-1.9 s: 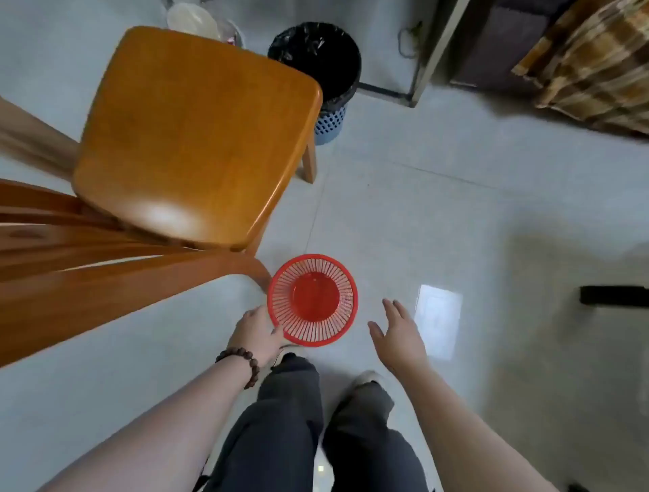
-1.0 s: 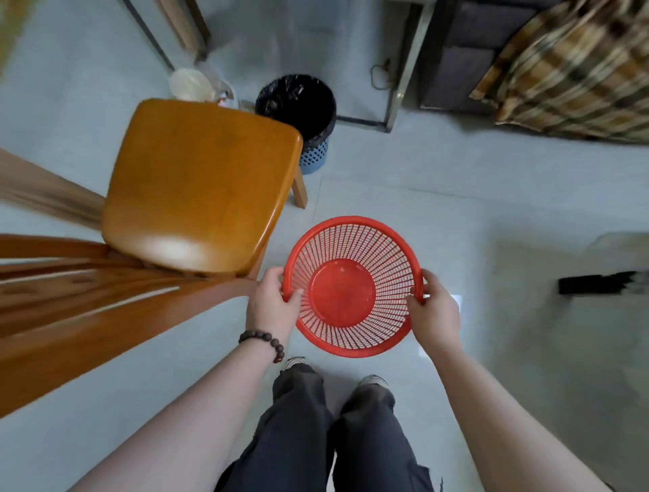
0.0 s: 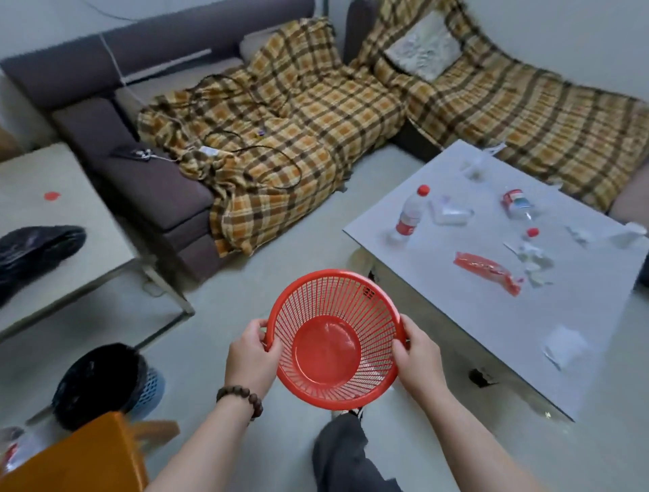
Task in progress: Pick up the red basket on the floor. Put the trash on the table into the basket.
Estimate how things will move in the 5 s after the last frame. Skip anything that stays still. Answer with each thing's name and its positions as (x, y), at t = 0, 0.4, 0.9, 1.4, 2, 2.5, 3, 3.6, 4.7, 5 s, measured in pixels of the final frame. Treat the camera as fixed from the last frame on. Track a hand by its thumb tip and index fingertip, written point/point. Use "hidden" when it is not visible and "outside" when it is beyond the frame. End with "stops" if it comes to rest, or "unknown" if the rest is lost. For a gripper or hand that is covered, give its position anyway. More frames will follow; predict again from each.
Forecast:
red plastic basket: (335, 340) (359, 240) (357, 189) (356, 163) (372, 158) (394, 150) (404, 152) (402, 163) (432, 173) (434, 182)
red-capped plastic water bottle: (411, 214) (411, 214) (411, 214) (408, 212) (412, 163) (397, 180) (407, 171) (406, 179) (440, 186) (438, 200)
triangular clear plastic pouch: (449, 213) (449, 213) (449, 213) (449, 213) (449, 213) (449, 213) (449, 213) (440, 207) (410, 186) (417, 193)
left hand: (279, 333)/(276, 322) (316, 232)/(313, 226) (325, 171)/(325, 172) (334, 147)/(332, 149) (351, 144)/(345, 146) (373, 135)/(369, 134) (382, 137)/(378, 138) (382, 150)/(381, 151) (403, 156)/(399, 161) (407, 166)/(402, 172)
right hand: (395, 337)/(383, 320) (408, 248)/(400, 231) (396, 195)/(399, 189) (412, 191)/(419, 189) (432, 147)/(435, 140) (412, 159)/(422, 157) (444, 202)/(461, 199) (437, 216)/(445, 193) (423, 170)/(434, 168) (486, 221)/(491, 220)

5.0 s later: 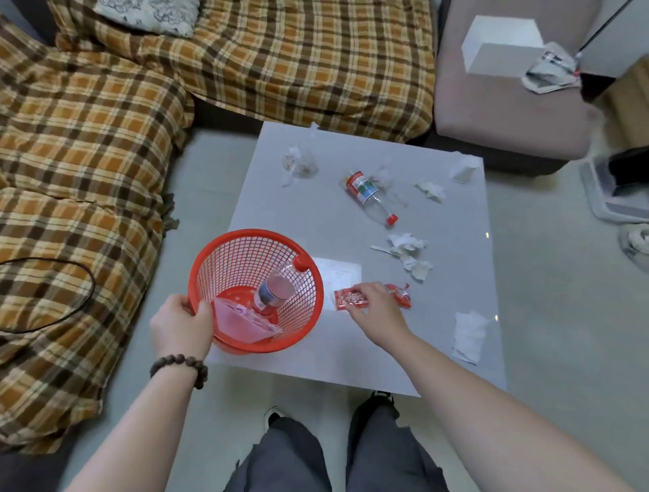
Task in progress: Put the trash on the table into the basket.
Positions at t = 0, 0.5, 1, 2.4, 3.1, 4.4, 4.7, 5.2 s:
red plastic basket: (256, 291) (297, 303) (313, 319) (383, 296) (390, 310) (558, 323) (606, 336) (551, 317)
red-capped plastic water bottle: (278, 287) (318, 288) (333, 302) (399, 287) (403, 300) (574, 312) (617, 319) (559, 295)
triangular clear plastic pouch: (241, 322) (301, 328) (319, 339) (374, 318) (376, 331) (559, 356) (620, 374) (571, 350)
red snack wrapper: (371, 296) (365, 295) (361, 304) (374, 320) (377, 331) (532, 335) (574, 347) (529, 326)
flat white tissue: (469, 337) (469, 337) (469, 337) (466, 325) (420, 311) (494, 315) (537, 335) (495, 324)
left hand: (201, 299)/(199, 310) (259, 327)/(253, 334) (277, 342)/(274, 347) (352, 305)/(345, 311) (357, 321)/(351, 324) (528, 356)/(536, 360) (591, 388)/(597, 389) (552, 370)/(557, 373)
right hand: (347, 303)/(351, 289) (380, 313)/(371, 287) (396, 305)/(383, 303) (459, 342)/(458, 319) (446, 303)/(440, 299) (596, 321)/(582, 287) (638, 317)/(611, 283) (567, 282)/(542, 260)

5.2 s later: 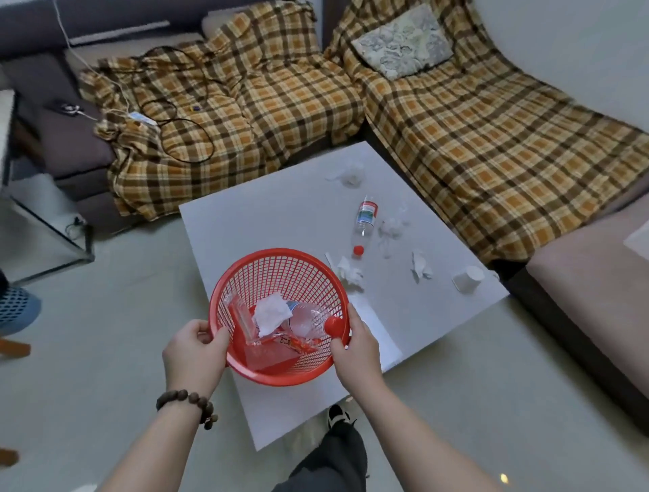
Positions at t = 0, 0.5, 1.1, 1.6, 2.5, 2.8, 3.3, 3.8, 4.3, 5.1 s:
red plastic basket: (279, 317) (273, 266) (251, 316) (273, 286) (290, 280) (278, 293) (278, 303) (296, 272) (329, 266) (411, 285)
red-capped plastic water bottle: (309, 321) (299, 262) (277, 299) (293, 275) (303, 269) (295, 280) (297, 287) (319, 274) (344, 260) (426, 277)
triangular clear plastic pouch: (260, 347) (267, 291) (256, 333) (273, 304) (276, 303) (262, 311) (260, 315) (277, 294) (310, 285) (406, 302)
red snack wrapper: (289, 341) (289, 281) (275, 320) (291, 293) (315, 286) (305, 295) (306, 303) (315, 284) (351, 282) (437, 297)
flat white tissue: (272, 312) (267, 264) (249, 310) (265, 283) hidden hidden hidden hidden hidden hidden
large crumpled white tissue: (350, 273) (350, 273) (336, 288) (326, 258) (281, 280) (272, 292) (274, 299) (285, 272) (323, 265) (411, 282)
thin white straw wrapper: (331, 262) (331, 262) (331, 262) (331, 262) (331, 262) (331, 262) (323, 268) (294, 258) hidden hidden
left hand: (226, 328)/(225, 332) (233, 288)/(234, 290) (220, 344)/(213, 349) (247, 304)/(246, 311) (258, 303)/(259, 309) (251, 318)/(252, 321) (249, 326)/(248, 326) (263, 296)/(262, 298) (296, 280)/(294, 282) (393, 299)/(389, 304)
right hand: (336, 331)/(338, 298) (323, 266)/(315, 242) (348, 276)/(334, 268) (342, 251)/(336, 248) (306, 256)/(295, 242) (330, 266)/(332, 258) (337, 267)/(332, 271) (295, 259)/(296, 259) (360, 248)/(357, 241) (470, 279)/(458, 263)

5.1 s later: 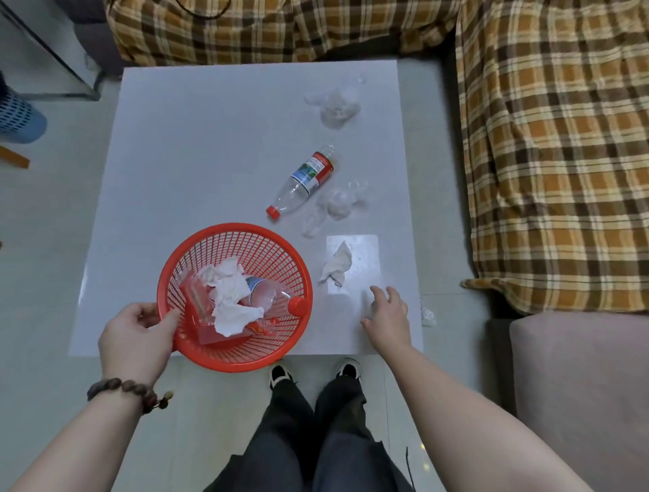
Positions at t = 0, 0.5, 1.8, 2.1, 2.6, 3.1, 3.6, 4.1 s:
red plastic basket: (235, 297) (256, 286) (204, 288) (206, 289) (224, 291) (243, 280) (399, 280) (413, 257)
red-capped plastic water bottle: (270, 295) (286, 282) (240, 275) (240, 280) (261, 276) (288, 271) (445, 256) (445, 224)
triangular clear plastic pouch: (203, 317) (219, 306) hidden hidden hidden hidden hidden hidden
red snack wrapper: (261, 328) (278, 314) (237, 308) (236, 312) (255, 311) (278, 311) (445, 298) (457, 262)
large crumpled white tissue: (229, 295) (244, 285) (202, 284) (198, 288) (205, 292) (239, 288) (405, 283) (419, 261)
white paper cup: (383, 304) (332, 255) (173, 298) (172, 302) (185, 301) (210, 289) (363, 299) (387, 291)
small crumpled white tissue: (337, 264) hidden (334, 269) (315, 259) (208, 274) (250, 243) (393, 238) (396, 223)
left hand: (178, 307)/(171, 310) (201, 300)/(196, 303) (153, 315)/(147, 318) (155, 318)/(149, 322) (156, 322)/(152, 323) (178, 314)/(173, 313) (344, 329)/(341, 331) (381, 323)/(383, 328)
right hand: (367, 315)/(373, 288) (332, 268)/(340, 242) (343, 282)/(334, 274) (314, 259)/(315, 259) (203, 284)/(201, 251) (313, 303)/(338, 259) (485, 276)/(468, 241) (479, 228)/(455, 202)

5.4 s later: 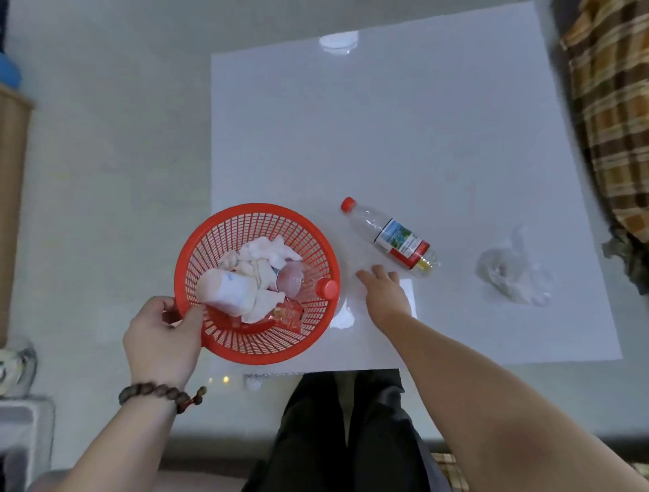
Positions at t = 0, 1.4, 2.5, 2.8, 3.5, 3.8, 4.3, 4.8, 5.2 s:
red plastic basket: (257, 284) (250, 261) (261, 246) (276, 259) (366, 243) (399, 256) (423, 259) (513, 259) (506, 287)
red-capped plastic water bottle: (300, 281) (292, 258) (326, 265) (338, 268) (418, 248) (448, 249) (469, 250) (592, 258) (579, 281)
red snack wrapper: (287, 314) (280, 294) hidden hidden (394, 281) (437, 283) (461, 287) (458, 302) (456, 317)
large crumpled white tissue: (259, 287) (253, 269) hidden hidden hidden hidden hidden hidden hidden
white paper cup: (226, 291) (211, 274) (210, 250) (218, 249) (320, 244) (364, 267) (385, 273) hidden hidden
small crumpled white tissue: (268, 251) (264, 226) hidden hidden hidden hidden hidden hidden hidden
small crumpled clear plastic bag: (377, 274) (224, 233) hidden hidden (326, 203) (354, 228) (371, 233) hidden hidden
red-capped plastic water bottle: (391, 236) (391, 236) (229, 202) (264, 230) (370, 233) (406, 246) (428, 247) (521, 207) (519, 236)
knotted clear plastic bag with scraps: (513, 272) (513, 272) (513, 272) (513, 272) (513, 272) (513, 272) (538, 225) (451, 254) (433, 271)
left hand: (194, 304)/(191, 308) (188, 288)/(180, 294) (191, 258)/(183, 269) (204, 269)/(195, 279) (301, 257)/(296, 264) (349, 283)/(343, 289) (368, 293)/(372, 295) (432, 279)/(424, 298) (419, 312)/(416, 327)
right hand: (381, 298)/(359, 270) (302, 215)/(300, 201) (203, 230)/(236, 162) (234, 239)/(289, 186) (492, 253)/(531, 219) (514, 276)/(531, 237) (574, 240)/(556, 228) (500, 281)/(470, 245) (448, 312)/(446, 222)

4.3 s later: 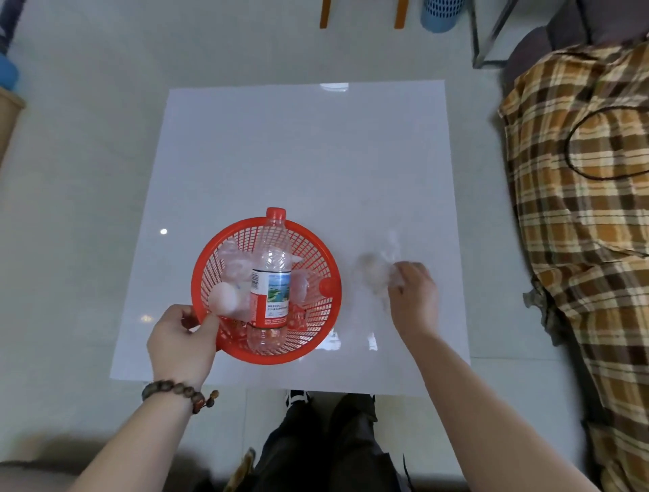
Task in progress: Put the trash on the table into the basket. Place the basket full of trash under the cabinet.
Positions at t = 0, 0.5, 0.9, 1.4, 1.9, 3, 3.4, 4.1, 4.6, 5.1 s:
red plastic basket: (267, 290) (295, 298) (282, 320) (212, 330) (137, 441) outside outside outside outside outside
red-capped plastic water bottle: (309, 287) (350, 304) (331, 321) (262, 319) (182, 404) outside outside outside outside outside
red snack wrapper: (296, 318) (281, 330) (268, 342) (248, 359) (187, 448) outside outside outside outside outside
red-capped plastic water bottle: (271, 281) (288, 266) (273, 295) (190, 330) (88, 468) outside outside outside outside outside
knotted clear plastic bag with scraps: (377, 272) (239, 291) (226, 303) (161, 334) (78, 485) outside outside outside outside outside
left hand: (210, 315)/(206, 316) (231, 308)/(218, 322) (214, 333)/(203, 345) (143, 373)/(137, 380) outside outside outside outside outside outside
right hand: (402, 288)/(390, 276) (274, 315)/(258, 283) (240, 336)/(238, 263) (302, 283)/(309, 273) (202, 357)/(189, 375) outside outside outside outside outside

